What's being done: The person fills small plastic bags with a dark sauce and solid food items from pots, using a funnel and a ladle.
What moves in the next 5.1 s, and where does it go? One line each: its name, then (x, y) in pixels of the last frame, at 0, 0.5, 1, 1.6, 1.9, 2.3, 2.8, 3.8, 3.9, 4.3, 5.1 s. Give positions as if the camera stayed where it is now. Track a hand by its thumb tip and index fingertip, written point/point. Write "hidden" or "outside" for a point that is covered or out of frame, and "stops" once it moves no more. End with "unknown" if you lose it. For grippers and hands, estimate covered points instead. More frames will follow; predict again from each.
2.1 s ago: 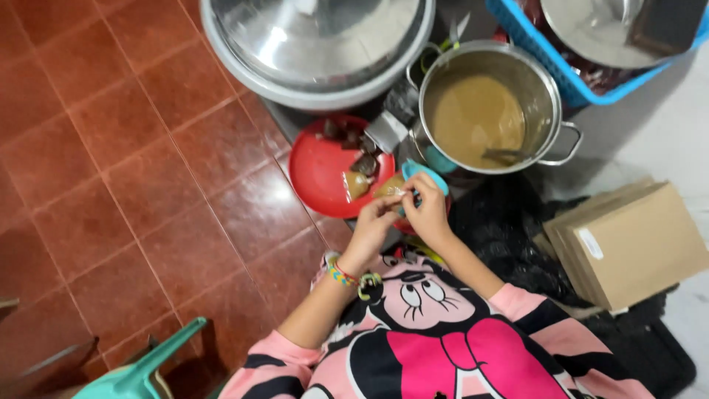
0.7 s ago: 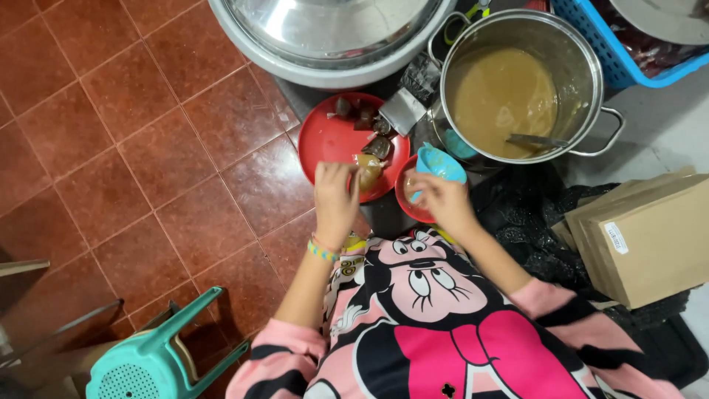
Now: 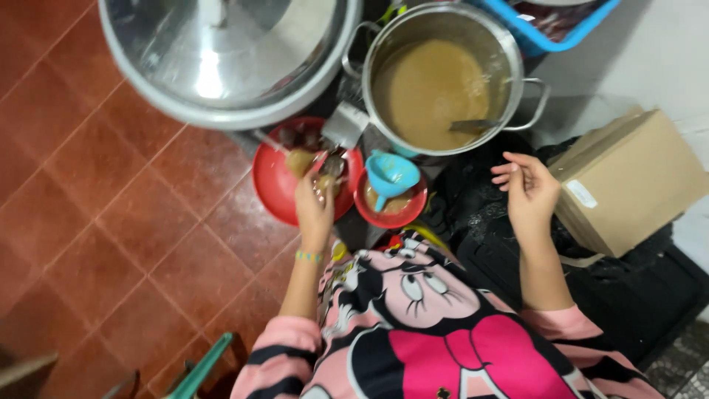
small clear plastic sauce bag: hidden hidden hidden hidden (330, 131) (333, 263) (323, 282) (352, 267) (348, 264) (345, 253) (358, 239)
left hand: (330, 191)/(316, 175) (303, 224)/(300, 206) (300, 205)/(298, 203) (347, 108)/(351, 92) (342, 151)/(343, 142) (319, 280)/(318, 254) (287, 297)/(292, 301) (346, 263)/(338, 268) (343, 264)/(335, 262) (340, 253)/(328, 255) (345, 245)/(348, 240)
right hand: (519, 166)/(506, 153) (615, 100)/(606, 80) (568, 169)/(590, 139) (605, 206)/(606, 192) (590, 202)/(591, 184) (362, 265)/(359, 250) (350, 279)/(364, 263) (357, 282)/(368, 262) (357, 275)/(362, 253) (356, 260)/(361, 244) (375, 222)/(376, 207)

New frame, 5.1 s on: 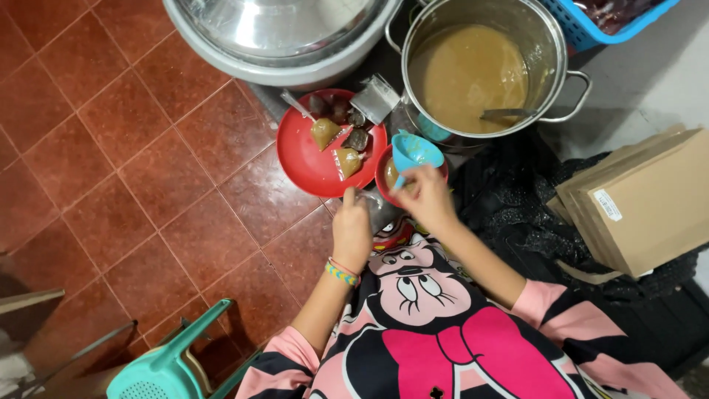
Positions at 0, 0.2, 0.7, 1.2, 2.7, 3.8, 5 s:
blue plastic funnel: (415, 154) (408, 153) (431, 170) (423, 169) (397, 141) (435, 130) (442, 124)
metal ladle: (505, 114) (505, 114) (505, 114) (505, 114) (505, 114) (525, 67) (520, 109)
small clear plastic sauce bag: (379, 207) (373, 202) (374, 194) (390, 205) hidden (411, 161) hidden
left hand: (365, 211)/(369, 206) (365, 207)/(366, 201) (374, 215)/(369, 194) (402, 214)/(386, 171) (410, 165)/(398, 146) (427, 154)/(420, 149) (436, 146)/(426, 134)
right hand: (398, 194)/(401, 179) (410, 171)/(413, 161) (429, 199)/(430, 198) (440, 202)/(437, 202) (464, 152)/(472, 139) (573, 75)/(583, 72) (566, 148)/(575, 142)

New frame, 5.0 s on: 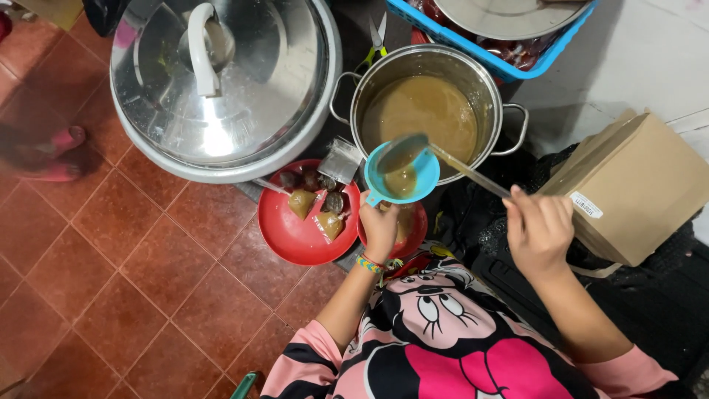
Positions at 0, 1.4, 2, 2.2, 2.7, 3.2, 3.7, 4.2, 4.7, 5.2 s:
blue plastic funnel: (401, 174) (408, 174) (404, 177) (401, 179) (384, 183) (343, 204) (316, 234) (324, 245) (345, 235) (379, 232)
metal ladle: (456, 165) (458, 159) (465, 165) (470, 145) (444, 170) (452, 156) (427, 215) (419, 218) (458, 211) (458, 211)
left hand: (398, 201)/(386, 192) (403, 201)/(397, 204) (399, 203)/(390, 192) (399, 208)/(394, 197) (390, 206)/(376, 187) (376, 214)/(362, 201) (337, 230)/(328, 223) (346, 247)/(336, 240) (349, 253)/(340, 250) (329, 267)/(327, 269)
right hand: (505, 196)/(511, 189) (515, 181)/(519, 167) (521, 197)/(525, 190) (510, 189)/(517, 184) (486, 196)/(484, 199) (484, 198)/(487, 202) (461, 232)/(465, 227) (448, 239)/(452, 220) (383, 256)/(374, 254) (408, 250)/(406, 247)

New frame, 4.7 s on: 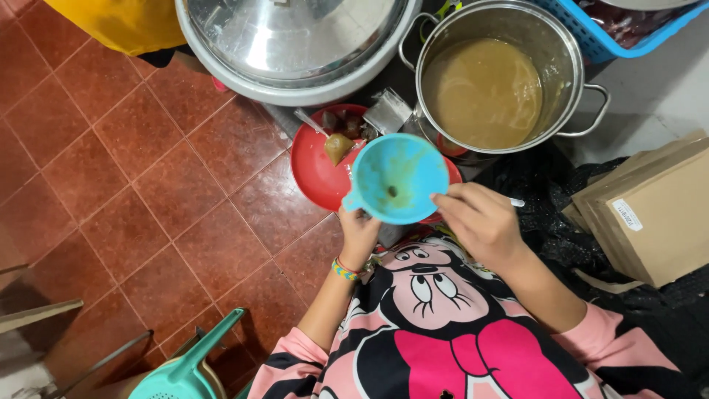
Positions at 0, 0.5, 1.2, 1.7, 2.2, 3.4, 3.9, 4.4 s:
blue plastic funnel: (399, 178) (426, 188) (407, 190) stops
small clear plastic sauce bag: hidden (368, 214) (365, 262) (365, 217) (382, 194) (345, 183) (320, 171) (319, 180)
left hand: (391, 202)/(382, 197) (376, 206)/(374, 207) (368, 237)/(365, 233) (376, 207)/(365, 199) (391, 198)/(394, 204) (345, 178)/(339, 174) (320, 173)/(334, 175) (324, 186)/(338, 174)
right hand: (440, 203)/(432, 199) (453, 211)/(451, 208) (381, 226)/(384, 226) (363, 216)/(364, 205) (374, 202)/(364, 188) (345, 154)/(346, 153) (338, 179)/(334, 177) (343, 174)/(339, 173)

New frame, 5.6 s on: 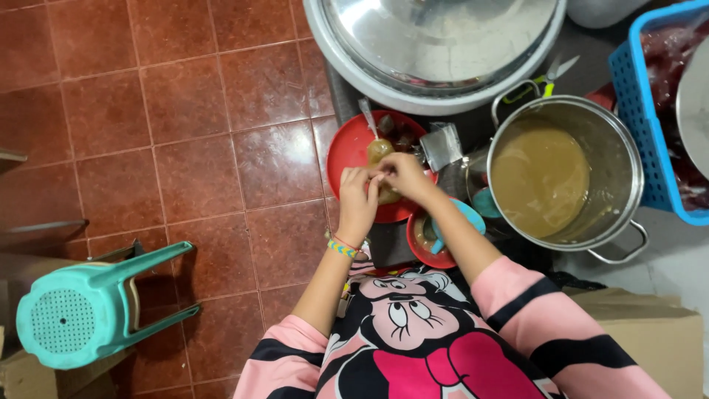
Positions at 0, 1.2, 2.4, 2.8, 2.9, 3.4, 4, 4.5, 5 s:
small clear plastic sauce bag: (385, 190) (379, 172) stops
small clear plastic sauce bag: hidden (433, 172) (367, 214) (392, 198) (403, 191) (416, 250) (455, 254) (450, 270) (437, 268)
left hand: (380, 174)/(380, 178) (436, 185)/(427, 166) (360, 217)/(354, 221) (384, 196)/(370, 198) (394, 206)/(382, 206) (409, 243)/(398, 230) (454, 240)/(443, 240) (445, 260)/(438, 273) (421, 273)/(425, 275)
right hand: (386, 172)/(382, 168) (441, 177)/(441, 177) (379, 211)/(385, 207) (407, 195)/(408, 184) (408, 198)/(411, 190) (424, 253)/(434, 243) (449, 260)/(465, 255) (464, 265)/(475, 266) (440, 272)/(459, 259)

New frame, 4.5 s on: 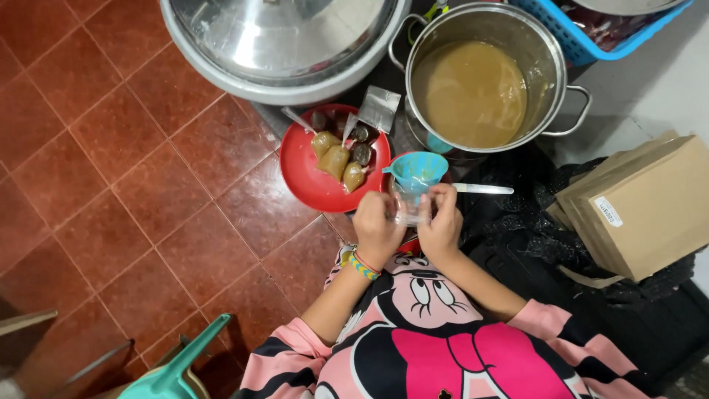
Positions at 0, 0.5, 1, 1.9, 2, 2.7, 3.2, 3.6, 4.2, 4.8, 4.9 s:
blue plastic funnel: (419, 171) (419, 171) (421, 170) (436, 183) (437, 180) (392, 160) (373, 163) (344, 172) (374, 162) (443, 159) (447, 159)
metal ladle: (468, 188) (468, 188) (468, 188) (468, 188) (468, 188) (468, 188) (449, 189) (467, 189) (535, 106) (509, 116) (517, 113)
small clear plastic sauce bag: (410, 207) (407, 213) (385, 211) (400, 210) (402, 212) (418, 207) (381, 210) (367, 214) (386, 206) (419, 194) (422, 193)
left hand: (399, 200)/(395, 214) (395, 224)/(398, 224) (379, 219)/(377, 214) (415, 214)/(402, 190) (418, 214)/(407, 198) (414, 204)/(409, 190) (387, 199)/(373, 181) (367, 205)/(360, 193) (383, 199)/(385, 195) (437, 194)/(427, 185) (442, 192)/(430, 182)
right hand: (424, 197)/(433, 193) (413, 215)/(423, 195) (430, 195)/(433, 188) (459, 217)/(454, 216) (459, 216)/(455, 213) (423, 223)/(424, 219) (479, 198)/(480, 180) (501, 200)/(506, 191) (569, 118)/(580, 119) (532, 119)/(541, 116) (544, 120)/(554, 111)

